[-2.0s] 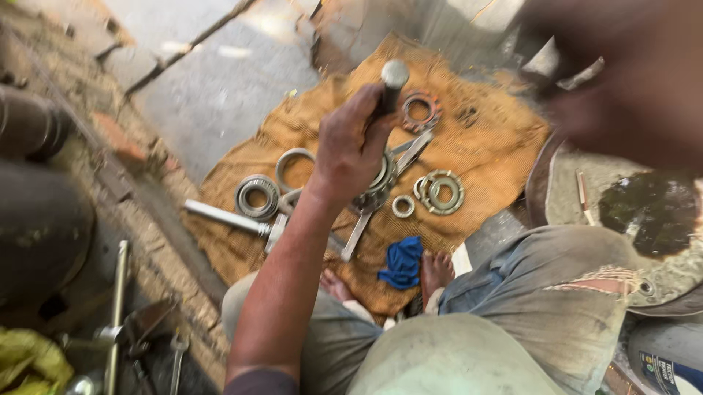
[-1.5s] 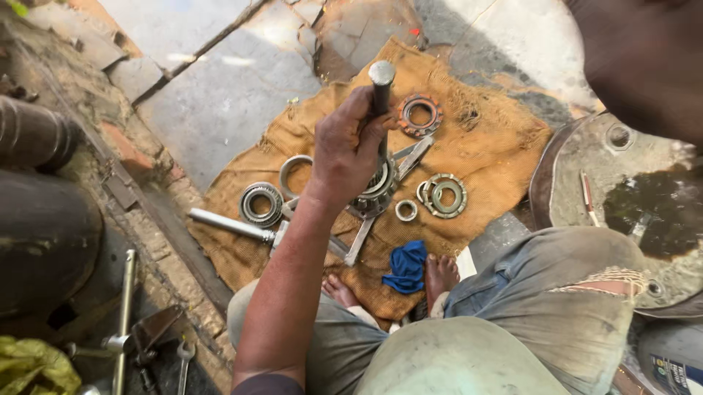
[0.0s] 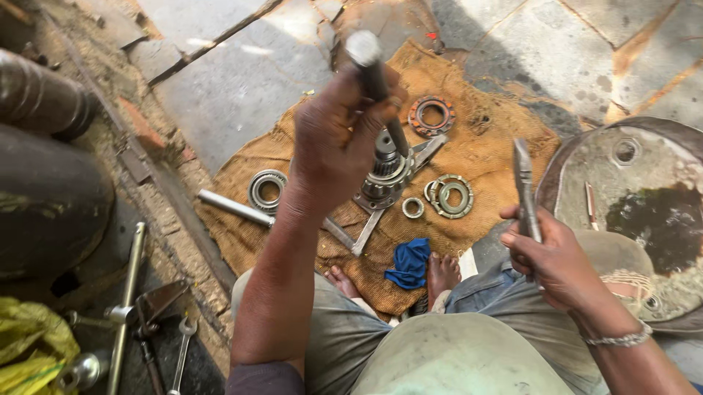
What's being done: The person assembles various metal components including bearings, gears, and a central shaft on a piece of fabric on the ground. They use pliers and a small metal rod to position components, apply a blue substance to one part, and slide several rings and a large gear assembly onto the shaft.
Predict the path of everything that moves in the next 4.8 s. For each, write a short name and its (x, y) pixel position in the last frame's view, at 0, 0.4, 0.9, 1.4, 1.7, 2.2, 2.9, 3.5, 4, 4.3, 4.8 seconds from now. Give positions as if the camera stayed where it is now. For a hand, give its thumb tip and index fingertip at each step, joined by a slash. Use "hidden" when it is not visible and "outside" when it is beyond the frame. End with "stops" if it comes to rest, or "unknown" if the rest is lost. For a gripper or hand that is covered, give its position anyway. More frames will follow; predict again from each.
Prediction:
steel punch rod: (384, 104) (342, 116) (347, 116) (360, 111) (357, 115) (366, 115) (375, 116) (402, 119) (412, 108) (419, 118) (421, 116)
steel pliers: (527, 203) (506, 195) (490, 172) (450, 116) (419, 72) (418, 70) (416, 67) (523, 187) (527, 171) (520, 153) (507, 121)
left hand: (388, 104)/(391, 81) (350, 115)/(351, 102) (360, 125)/(345, 112) (361, 123)/(364, 102) (364, 126)/(363, 101) (374, 128)/(364, 106) (379, 126)/(373, 103) (408, 131)/(409, 100) (420, 126)/(415, 108) (421, 137)/(426, 115) (423, 135)/(428, 114)
right hand: (504, 237)/(503, 218) (493, 235)/(488, 203) (484, 217)/(484, 193) (496, 94)/(481, 50) (492, 74)/(482, 43) (507, 46)/(502, 22) (505, 75)/(509, 58) (501, 227)/(504, 214) (520, 211)/(544, 204) (544, 143)/(570, 109) (563, 95)/(568, 44)

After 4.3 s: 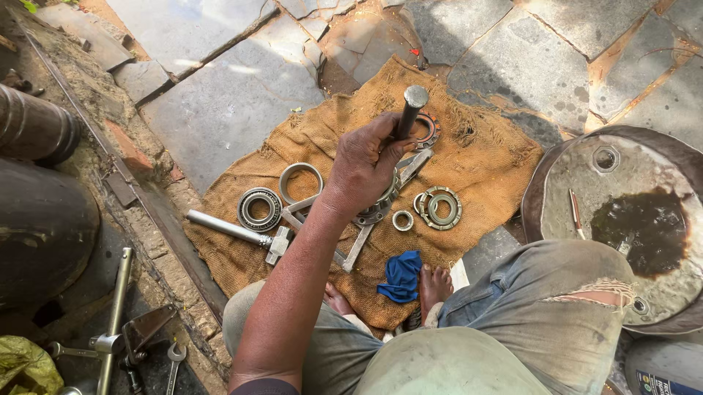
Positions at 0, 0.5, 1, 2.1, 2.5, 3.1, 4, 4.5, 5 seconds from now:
steel punch rod: (404, 125) (406, 123) (405, 122) (328, 105) (337, 132) (352, 140) (356, 138) (403, 134) (413, 133)
steel pliers: (501, 155) (486, 125) (468, 91) (519, 208) (503, 180) (389, 107) (425, 81) (490, 106) (482, 102)
left hand: (407, 143)/(411, 123) (409, 141)/(413, 122) (411, 139)/(412, 119) (347, 118)/(349, 102) (347, 140)/(348, 131) (361, 151)/(354, 140) (365, 149)/(356, 140) (407, 146)/(405, 127) (415, 152)/(414, 130)
right hand: (520, 143)/(541, 111) (533, 98)/(534, 53) (541, 103)/(529, 79) (502, 246)/(495, 237) (487, 213)/(491, 199) (466, 81)/(465, 61) (482, 105)/(474, 83) (512, 139)/(530, 115) (521, 131)/(518, 100)

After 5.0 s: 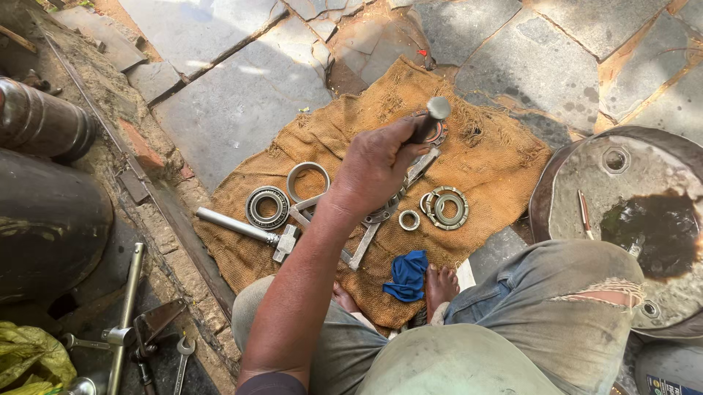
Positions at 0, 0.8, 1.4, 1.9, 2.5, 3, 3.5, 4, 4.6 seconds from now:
steel punch rod: (422, 131) (417, 132) (415, 129) (415, 137) (410, 129) (409, 128) (332, 118) (351, 143) (360, 143)
steel pliers: (491, 100) (479, 95) (502, 81) (525, 67) (467, 109) (528, 119) (522, 218) (506, 162) (389, 100)
left hand: (424, 149)/(423, 128) (416, 143)/(418, 120) (419, 143)/(416, 128) (420, 148)/(418, 127) (411, 143)/(414, 125) (414, 143)/(407, 134) (343, 124)/(343, 109) (362, 153)/(358, 142) (371, 156)/(360, 139)
right hand: (529, 128)/(526, 98) (539, 102)/(532, 73) (555, 91)/(550, 70) (512, 123)/(541, 88) (516, 149)/(520, 136) (522, 157)/(539, 153) (502, 255)/(507, 252) (493, 202)/(504, 195) (462, 97)/(449, 77)

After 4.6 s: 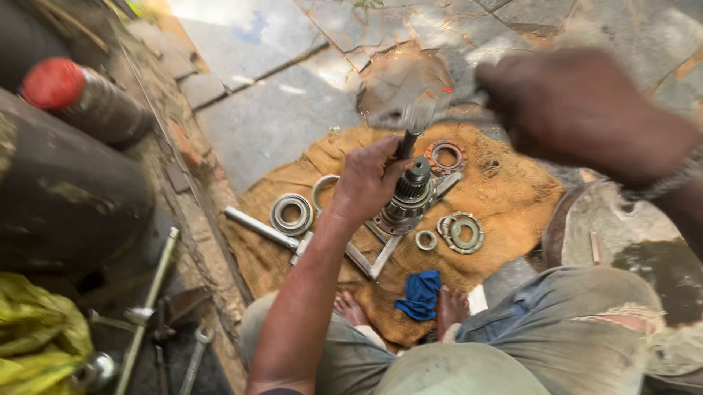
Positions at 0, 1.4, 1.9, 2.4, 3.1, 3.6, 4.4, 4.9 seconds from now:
steel punch rod: (404, 148) (408, 141) (408, 145) (444, 142) (458, 149) (452, 148) (448, 148) (446, 171)
steel pliers: (439, 112) (592, 15) (453, 109) (562, 89) (622, 60) (525, 117) (493, 126) (468, 275)
left hand: (412, 161)/(404, 145) (416, 156)/(410, 145) (416, 156)/(408, 144) (457, 148)/(455, 139) (456, 162)/(466, 138) (457, 157)/(457, 138) (450, 161)/(452, 143) (452, 183)/(458, 169)
right hand: (508, 115)/(497, 97) (521, 40)/(523, 36) (518, 120)/(506, 103) (540, 142)/(540, 139) (614, 111)/(639, 92) (578, 146)/(560, 113) (541, 156)/(535, 142) (451, 280)/(455, 291)

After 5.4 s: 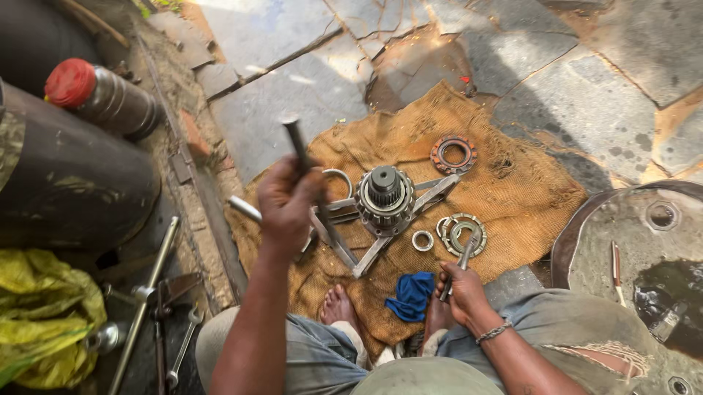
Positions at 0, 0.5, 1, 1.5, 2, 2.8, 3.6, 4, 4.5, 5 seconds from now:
steel punch rod: (308, 176) outside outside (304, 328) (302, 331) (301, 326) (378, 140) (373, 148) (374, 149) (376, 143)
steel pliers: (459, 266) (443, 266) (507, 244) (582, 283) (533, 290) (465, 214) (503, 174) (493, 108) hidden hidden
left hand: (317, 174)/(321, 167) outside outside (300, 293)/(303, 293) (300, 298)/(304, 293) (291, 288)/(296, 282) (389, 146)/(384, 128) (386, 149)/(378, 139) (389, 151)/(378, 136) (388, 148)/(380, 132)
right hand: (443, 262)/(444, 271) (426, 277)/(424, 282) (478, 245)/(481, 245) (562, 272)/(566, 272) (508, 292)/(507, 294) (456, 260)/(460, 247) (491, 211)/(496, 199) (502, 136)/(515, 107) outside/(513, 15) (461, 69)/(452, 65)

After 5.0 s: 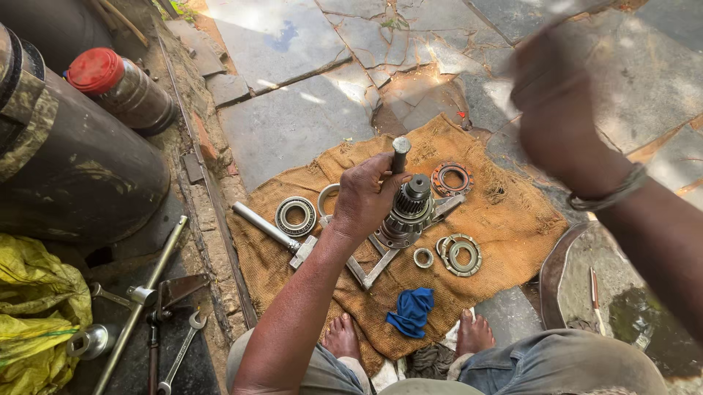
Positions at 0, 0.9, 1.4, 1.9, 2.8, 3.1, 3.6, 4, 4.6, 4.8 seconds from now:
steel punch rod: (397, 170) (398, 170) (447, 173) (448, 168) (445, 164) (445, 164) (448, 166) (446, 173) (399, 152) (396, 163)
steel pliers: hidden (470, 135) (529, 109) (650, 94) (552, 86) (489, 151) (647, 108) (541, 202) (533, 247) (529, 220)
left hand: (408, 176)/(401, 160) (410, 173)/(405, 160) (456, 179)/(455, 159) (455, 180)/(450, 170) (453, 176)/(447, 168) (454, 177)/(445, 172) (456, 178)/(450, 173) (455, 182)/(449, 177) (409, 158)/(410, 148) (406, 173)/(401, 162)
right hand: (493, 112)/(484, 107) (502, 155)/(503, 137) (518, 153)/(537, 139) (588, 122)/(602, 98) (559, 116)/(569, 110) (547, 163)/(544, 152) (603, 113)/(615, 108) (526, 227)/(537, 229) (510, 276)/(511, 270) (502, 250)/(509, 244)

